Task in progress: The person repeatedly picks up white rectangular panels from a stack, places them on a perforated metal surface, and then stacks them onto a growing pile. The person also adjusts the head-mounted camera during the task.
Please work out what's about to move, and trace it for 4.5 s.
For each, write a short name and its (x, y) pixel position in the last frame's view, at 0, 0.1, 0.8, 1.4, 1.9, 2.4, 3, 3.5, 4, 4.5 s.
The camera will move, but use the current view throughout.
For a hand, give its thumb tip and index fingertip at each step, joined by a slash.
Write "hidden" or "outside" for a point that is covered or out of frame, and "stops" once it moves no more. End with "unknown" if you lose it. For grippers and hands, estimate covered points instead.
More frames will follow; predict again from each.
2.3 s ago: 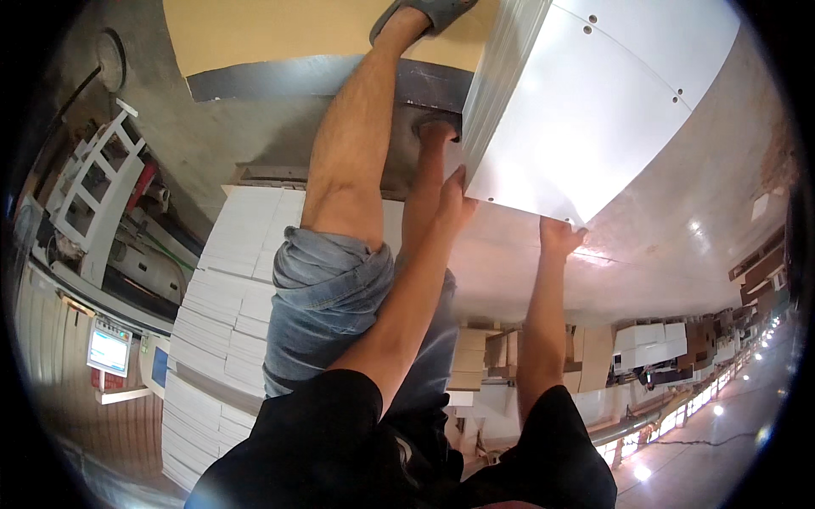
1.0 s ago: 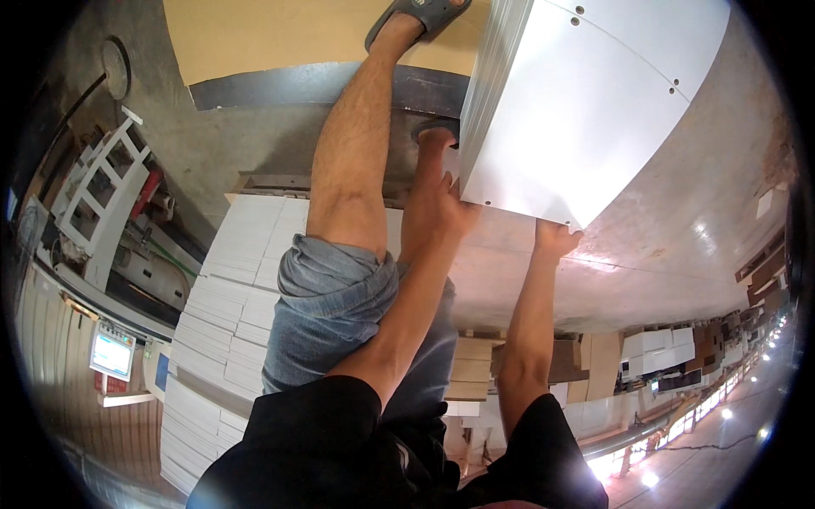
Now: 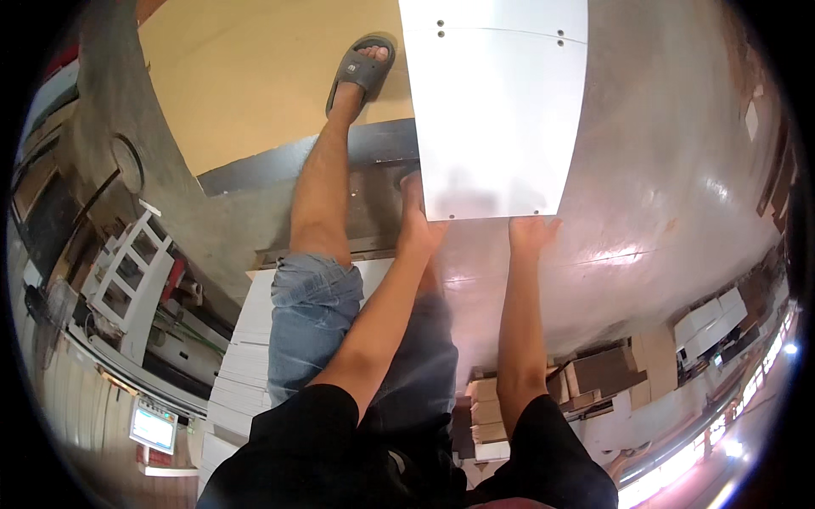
left hand: (412, 190)/(432, 187) (412, 189)/(433, 188) (405, 228)/(412, 201) (431, 362)/(431, 335) (249, 276)/(255, 255) (208, 285)/(214, 276) (179, 284)/(182, 277) (172, 318)/(176, 310) (218, 311)/(226, 304) (212, 304)/(215, 297)
right hand: (563, 224)/(543, 191) (560, 222)/(539, 193) (480, 294)/(467, 282) (524, 315)/(517, 296) (445, 326)/(440, 312) (345, 315)/(354, 296) (274, 233)/(289, 223) (114, 265)/(125, 246) (112, 262)/(120, 259) (141, 297)/(144, 288)

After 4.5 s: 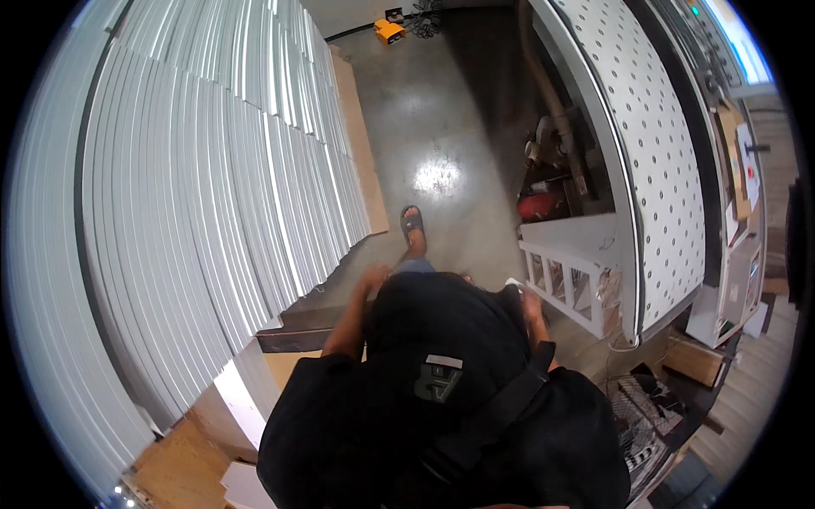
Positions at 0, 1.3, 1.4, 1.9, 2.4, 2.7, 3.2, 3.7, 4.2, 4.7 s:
bunch of plain white panels: hidden (53, 264) (53, 264) (55, 252) (64, 252) (90, 246) (108, 243) (155, 252) (246, 205) (354, 40)
left hand: (390, 272)/(390, 269) (319, 344)/(324, 336) (295, 393)/(295, 382) (114, 485)/(104, 480) (104, 474)/(104, 480) outside unknown
right hand: (522, 289)/(515, 289) (395, 33)/(395, 41) (350, 12)/(344, 20) unknown

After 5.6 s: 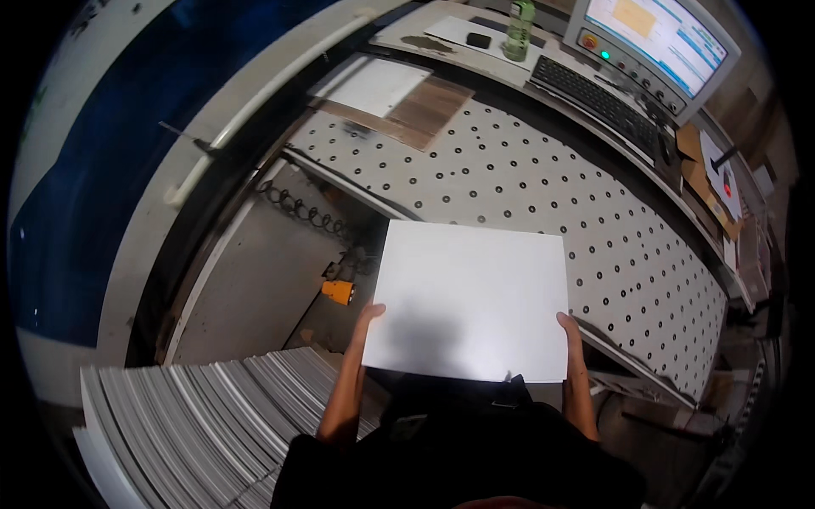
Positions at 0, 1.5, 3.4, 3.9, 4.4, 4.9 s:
bunch of plain white panels: (469, 302) (473, 180) hidden hidden hidden hidden
black air blow gun with coiled hose: (204, 146) (204, 146) (254, 314) (286, 313) (279, 257) (271, 259)
left hand: (380, 303)/(395, 297) (453, 202)/(442, 181) (262, 295)/(251, 288) (267, 299)/(256, 290) (244, 292)/(257, 299) (243, 292)/(242, 309)
right hand: (558, 316)/(542, 311) (580, 257)/(583, 263) (278, 313)/(272, 305) (306, 314)/(302, 313) (298, 261)/(297, 256) (288, 268)/(291, 265)

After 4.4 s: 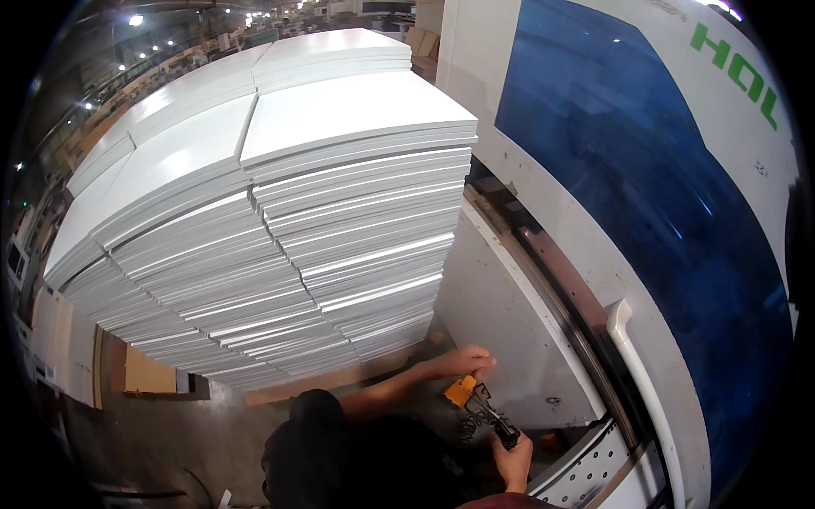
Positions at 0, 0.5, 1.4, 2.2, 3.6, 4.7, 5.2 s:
black air blow gun with coiled hose: (504, 431) (504, 427) (500, 428) (498, 432) (494, 471) outside outside
left hand: (493, 365)/(480, 374) (492, 368)/(476, 361) (496, 373)/(479, 368) (497, 377)/(480, 371) (529, 435)/(537, 430) outside outside
right hand: (493, 437)/(499, 433) (492, 426)/(493, 428) (487, 431)/(488, 431) (484, 434)/(485, 434) (500, 464)/(511, 465) outside outside

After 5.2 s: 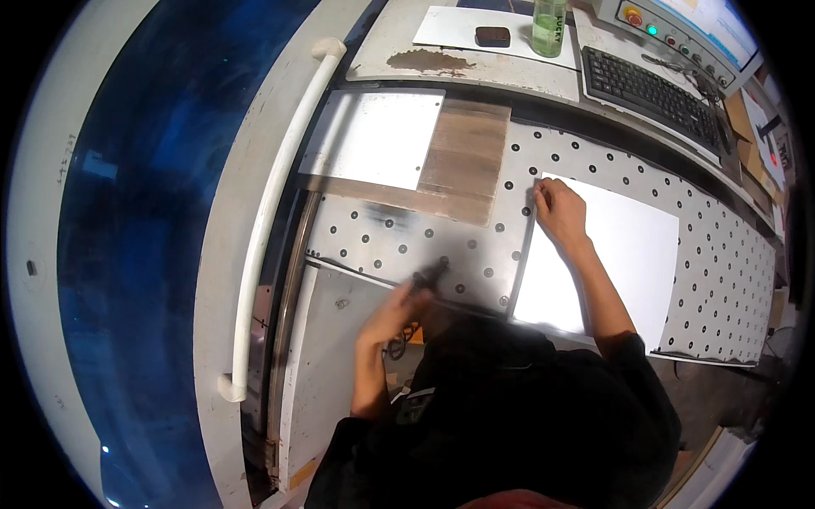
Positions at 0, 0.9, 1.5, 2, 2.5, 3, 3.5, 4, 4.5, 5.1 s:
black air blow gun with coiled hose: (428, 277) (383, 310) (342, 279) (331, 225) (369, 165) (441, 197) (370, 314) (355, 306) (411, 349) (307, 284)
white panel with drilled holes: (374, 137) (373, 139) (415, 180) (420, 178) (425, 177) (415, 176) stops
left hand: (428, 291)/(434, 296) (388, 321)/(396, 318) (350, 282)/(355, 299) (341, 227)/(342, 250) (374, 159)/(380, 183) (444, 205)/(443, 223) (366, 319)/(372, 318) (359, 312)/(369, 313) (382, 364)/(410, 350) (315, 282)/(325, 296)
right hand: (540, 191)/(541, 191) (415, 191)/(410, 165) (489, 242)/(476, 217) (489, 242)/(475, 217) (486, 241)/(474, 216) (486, 240)/(474, 216) (485, 242)/(474, 216) (486, 242)/(474, 216) (468, 232)/(478, 222) (464, 230)/(474, 227)

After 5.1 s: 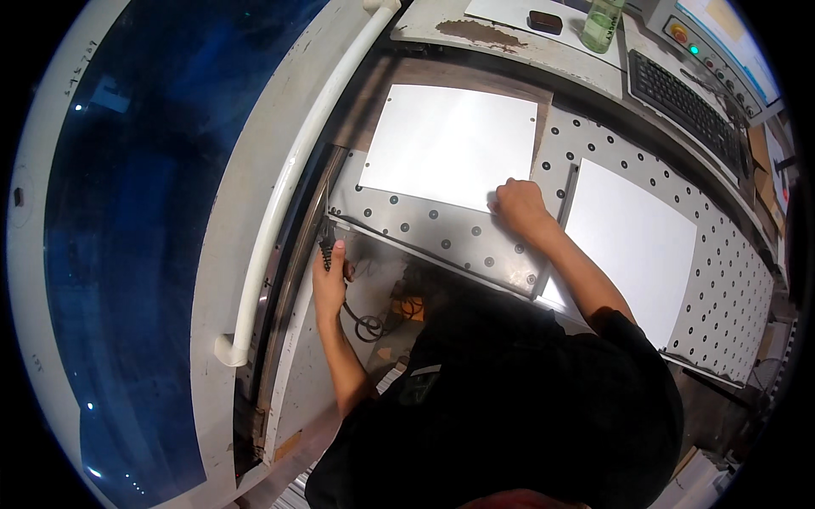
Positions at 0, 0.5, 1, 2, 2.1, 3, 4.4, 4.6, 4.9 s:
black air blow gun with coiled hose: (327, 242) (247, 278) (242, 315) (353, 276) (353, 276) (353, 276) (353, 276) hidden hidden
white panel with drilled holes: (452, 145) (452, 146) (452, 146) (447, 148) (446, 150) (447, 180) hidden hidden hidden
left hand: (339, 239)/(345, 257) (268, 278)/(275, 267) (240, 296)/(220, 300) (301, 223)/(272, 208) (303, 223)/(273, 208) (273, 223)/(249, 228) unknown
right hand: (496, 205)/(505, 203) (497, 204)/(509, 202) (497, 201)/(510, 201) (502, 212)/(509, 190) (502, 211)/(509, 192) (492, 334)/(487, 328) (496, 330)/(496, 330) (493, 331)/(493, 332) (505, 369)/(504, 368)

